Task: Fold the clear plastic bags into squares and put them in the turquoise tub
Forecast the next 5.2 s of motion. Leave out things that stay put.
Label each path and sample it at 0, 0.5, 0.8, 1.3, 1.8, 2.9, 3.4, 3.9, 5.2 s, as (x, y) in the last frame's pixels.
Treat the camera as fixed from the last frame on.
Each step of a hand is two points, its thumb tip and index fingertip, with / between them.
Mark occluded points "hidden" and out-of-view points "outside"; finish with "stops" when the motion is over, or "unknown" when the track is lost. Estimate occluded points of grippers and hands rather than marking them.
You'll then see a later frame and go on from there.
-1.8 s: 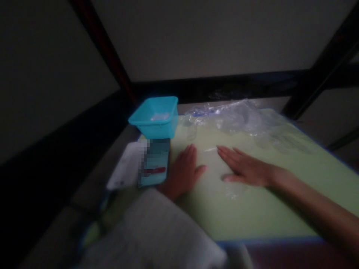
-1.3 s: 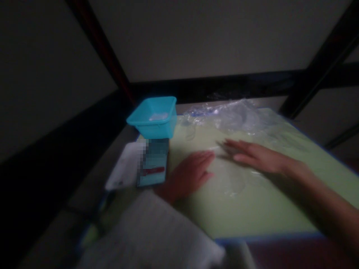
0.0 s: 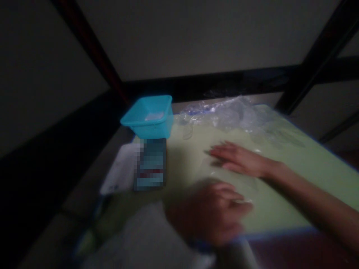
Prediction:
clear plastic bag: (225, 176) (223, 174) (227, 179) (227, 179) (227, 179) (227, 179) (227, 179) (227, 179) (229, 182)
left hand: (247, 230)/(252, 210) (252, 234)/(256, 200) (202, 159)/(204, 145) (202, 160)/(198, 144) (219, 186)/(218, 161) (269, 262)/(267, 208) outside/(279, 228) (189, 142)/(211, 153) (196, 142)/(211, 158)
right hand: (222, 170)/(208, 156) (223, 175)/(206, 160) (243, 144)/(232, 143) (233, 149)/(223, 141) (218, 168)/(209, 150) (221, 166)/(213, 148) (221, 167)/(212, 149) (233, 147)/(220, 139) (218, 152)/(222, 165)

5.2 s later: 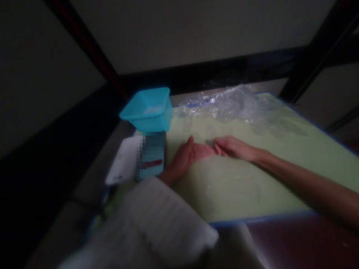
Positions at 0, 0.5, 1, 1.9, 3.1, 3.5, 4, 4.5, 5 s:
clear plastic bag: (225, 172) (224, 169) (225, 172) (216, 157) (217, 141) (216, 138) stops
left hand: (194, 134)/(209, 149) (188, 132)/(207, 143) (197, 135)/(211, 149) (197, 135)/(211, 150) (201, 139)/(206, 138) (201, 133)/(208, 133) (198, 132)/(205, 131) (198, 130)/(202, 130) (198, 129)/(200, 125)
right hand: (216, 143)/(220, 156) (239, 172)/(240, 176) (251, 208)/(256, 211) (232, 148)/(233, 153) (236, 144)/(230, 130) (232, 137)/(229, 126) (229, 136)/(228, 127) (228, 136)/(228, 126) (231, 138)/(229, 127)

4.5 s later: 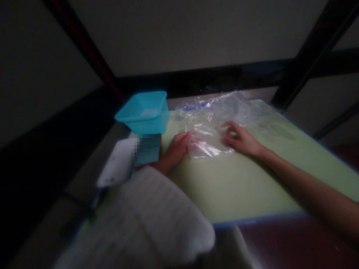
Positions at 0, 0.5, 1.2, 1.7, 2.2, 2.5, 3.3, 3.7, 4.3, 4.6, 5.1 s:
left hand: (194, 133)/(198, 133) (194, 132)/(196, 128) (183, 139)/(178, 127) (185, 138)/(181, 126) (184, 139)/(182, 127) (185, 139)/(187, 130) (194, 155)/(186, 136) (194, 157)/(184, 134) (192, 160)/(187, 136) (203, 149)/(205, 138) (208, 152)/(198, 139)
right hand: (223, 139)/(223, 130) (225, 142)/(224, 130) (224, 141)/(221, 132) (228, 143)/(216, 137) (227, 143)/(219, 138) (227, 142)/(220, 136) (234, 146)/(232, 137) (234, 148)/(231, 134) (233, 140)/(229, 134) (218, 143)/(211, 136) (215, 150)/(214, 134)

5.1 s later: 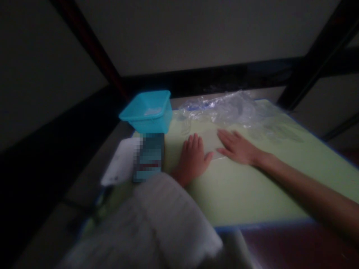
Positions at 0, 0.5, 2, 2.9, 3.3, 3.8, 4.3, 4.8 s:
clear plastic bag: (212, 144) (212, 144) (214, 146) (214, 152) (214, 150) (214, 152) (214, 152) (215, 149)
left hand: (211, 153)/(201, 139) (211, 154)/(200, 139) (230, 195)/(236, 166) (211, 158)/(202, 142) (199, 152)/(200, 140) (202, 173)/(204, 152) (201, 169)/(204, 149) (198, 162)/(203, 155)
right hand: (218, 151)/(217, 134) (218, 150)/(219, 134) (234, 137)/(225, 130) (220, 154)/(216, 139) (233, 163)/(227, 157) (235, 165)/(239, 169) (236, 159)/(237, 163) (235, 147)/(231, 147)

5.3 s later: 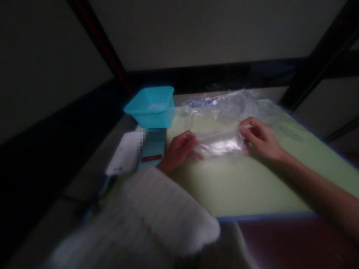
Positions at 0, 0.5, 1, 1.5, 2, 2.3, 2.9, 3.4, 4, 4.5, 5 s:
clear plastic bag: (219, 145) (216, 151) (217, 152) (217, 152) (217, 153) (213, 161) (220, 166) (214, 155) (215, 157) (212, 157) (212, 158)
left hand: (200, 140)/(195, 144) (191, 139)/(189, 139) (196, 146)/(197, 132) (196, 148)/(196, 133) (193, 141)/(196, 131) (190, 141)/(193, 130) (190, 141)/(193, 133) (191, 141)/(194, 134) (203, 153)/(205, 142) (194, 149)/(198, 139) (191, 148)/(195, 139)
right hand: (238, 130)/(241, 131) (230, 133)/(233, 134) (237, 141)/(228, 134) (248, 139)/(235, 132) (243, 143)/(235, 140) (242, 163)/(241, 167) (239, 169)/(221, 140) (231, 165)/(220, 132) (233, 177)/(215, 140) (229, 173)/(217, 136) (231, 173)/(219, 136)

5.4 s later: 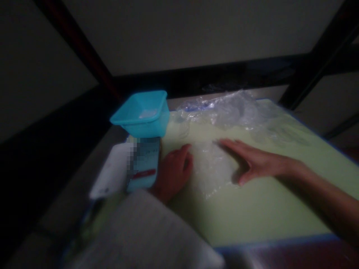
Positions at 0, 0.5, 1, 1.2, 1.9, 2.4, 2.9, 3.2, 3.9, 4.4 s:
left hand: (189, 158)/(192, 148) (190, 158)/(194, 149) (236, 212)/(240, 192) (236, 213)/(240, 193) (211, 171)/(206, 149) (209, 172)/(199, 149) (196, 153)/(200, 149) (198, 154)/(205, 161) (194, 149)/(200, 158) (194, 150)/(199, 159)
right hand: (237, 185)/(219, 142) (245, 191)/(221, 144) (243, 186)/(219, 147) (243, 185)/(219, 147) (228, 185)/(215, 148) (229, 186)/(215, 148) (232, 164)/(222, 160) (239, 181)/(242, 186) (240, 184)/(250, 193) (243, 180)/(248, 188)

